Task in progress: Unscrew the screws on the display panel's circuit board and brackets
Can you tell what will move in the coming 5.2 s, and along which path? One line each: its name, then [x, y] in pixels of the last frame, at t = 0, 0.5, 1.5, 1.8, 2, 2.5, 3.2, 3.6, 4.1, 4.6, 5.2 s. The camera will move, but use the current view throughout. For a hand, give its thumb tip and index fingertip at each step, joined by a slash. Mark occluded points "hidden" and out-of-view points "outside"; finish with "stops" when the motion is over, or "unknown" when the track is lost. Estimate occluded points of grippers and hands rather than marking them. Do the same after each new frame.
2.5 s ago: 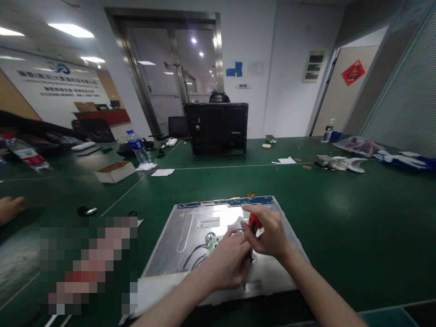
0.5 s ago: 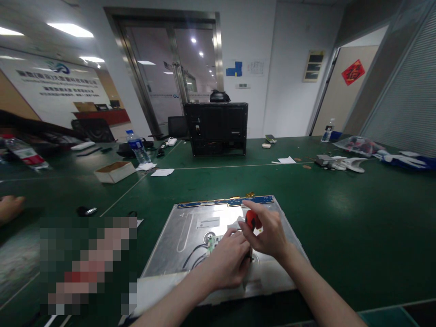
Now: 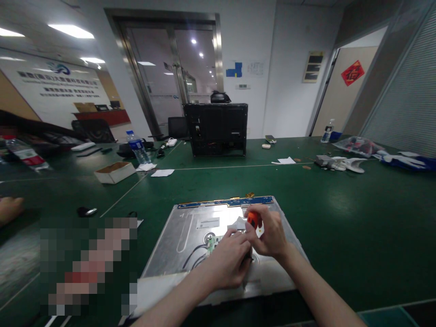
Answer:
right hand: [249, 224]/[246, 215] [242, 223]/[240, 213] [245, 222]/[240, 209] [248, 225]/[243, 213] [243, 223]/[242, 214] [252, 224]/[242, 207] [246, 221]/[242, 206] [246, 224]/[245, 214] stops

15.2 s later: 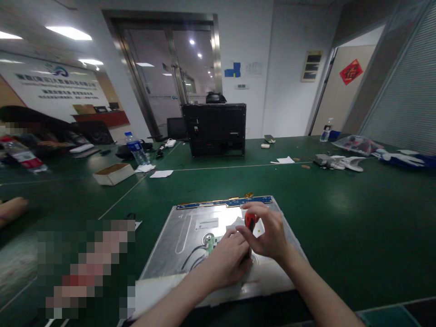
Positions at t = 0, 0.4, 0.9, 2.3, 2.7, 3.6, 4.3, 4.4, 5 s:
red-handled screwdriver: [250, 222] [249, 216] [249, 220] [250, 221] [251, 221] [258, 220] [282, 205] [287, 210] [275, 254]
left hand: [247, 262]/[252, 257] [248, 262]/[252, 258] [246, 265]/[253, 261] [246, 263]/[252, 260] [247, 262]/[253, 259] [245, 263]/[252, 258] [220, 226]/[222, 214] [201, 223]/[204, 214] [163, 273]/[162, 255]
right hand: [241, 226]/[244, 216] [248, 222]/[245, 212] [247, 221]/[244, 215] [245, 224]/[238, 210] [247, 225]/[240, 210] [254, 221]/[249, 211] [277, 204]/[273, 199] [278, 206]/[276, 207] [271, 253]/[264, 241]

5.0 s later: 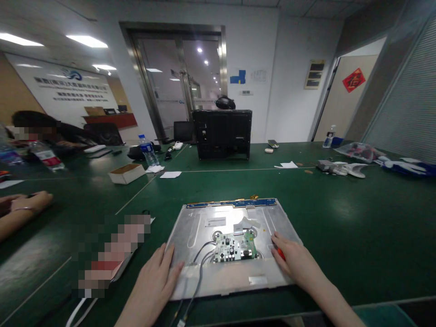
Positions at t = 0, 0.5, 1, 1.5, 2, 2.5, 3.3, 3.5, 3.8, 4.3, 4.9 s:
red-handled screwdriver: [279, 251] [289, 246] [299, 226] [313, 229] [315, 223] [316, 218] [353, 228] [358, 229] [359, 229] [337, 219] hidden
display panel with circuit board: [234, 244] [244, 241] [280, 236] [295, 235] [310, 230] [326, 228] [349, 223] [351, 222] [351, 221] [351, 221] [357, 218]
left hand: [178, 263]/[175, 248] [185, 261]/[188, 247] [235, 266]/[229, 242] [252, 263]/[244, 239] [275, 260]/[262, 234] [296, 270]/[280, 233] [326, 256]/[306, 225] [327, 254]/[308, 224] [325, 253]/[308, 224] [321, 260]/[306, 224] [323, 258]/[300, 231]
right hand: [275, 250]/[268, 239] [286, 244]/[280, 239] [289, 223]/[291, 222] [310, 226]/[308, 230] [331, 211]/[329, 215] [310, 219]/[311, 223] [340, 230]/[339, 230] [345, 227]/[343, 230] [345, 226]/[347, 231] [330, 217]/[330, 221] [312, 218]/[313, 221]

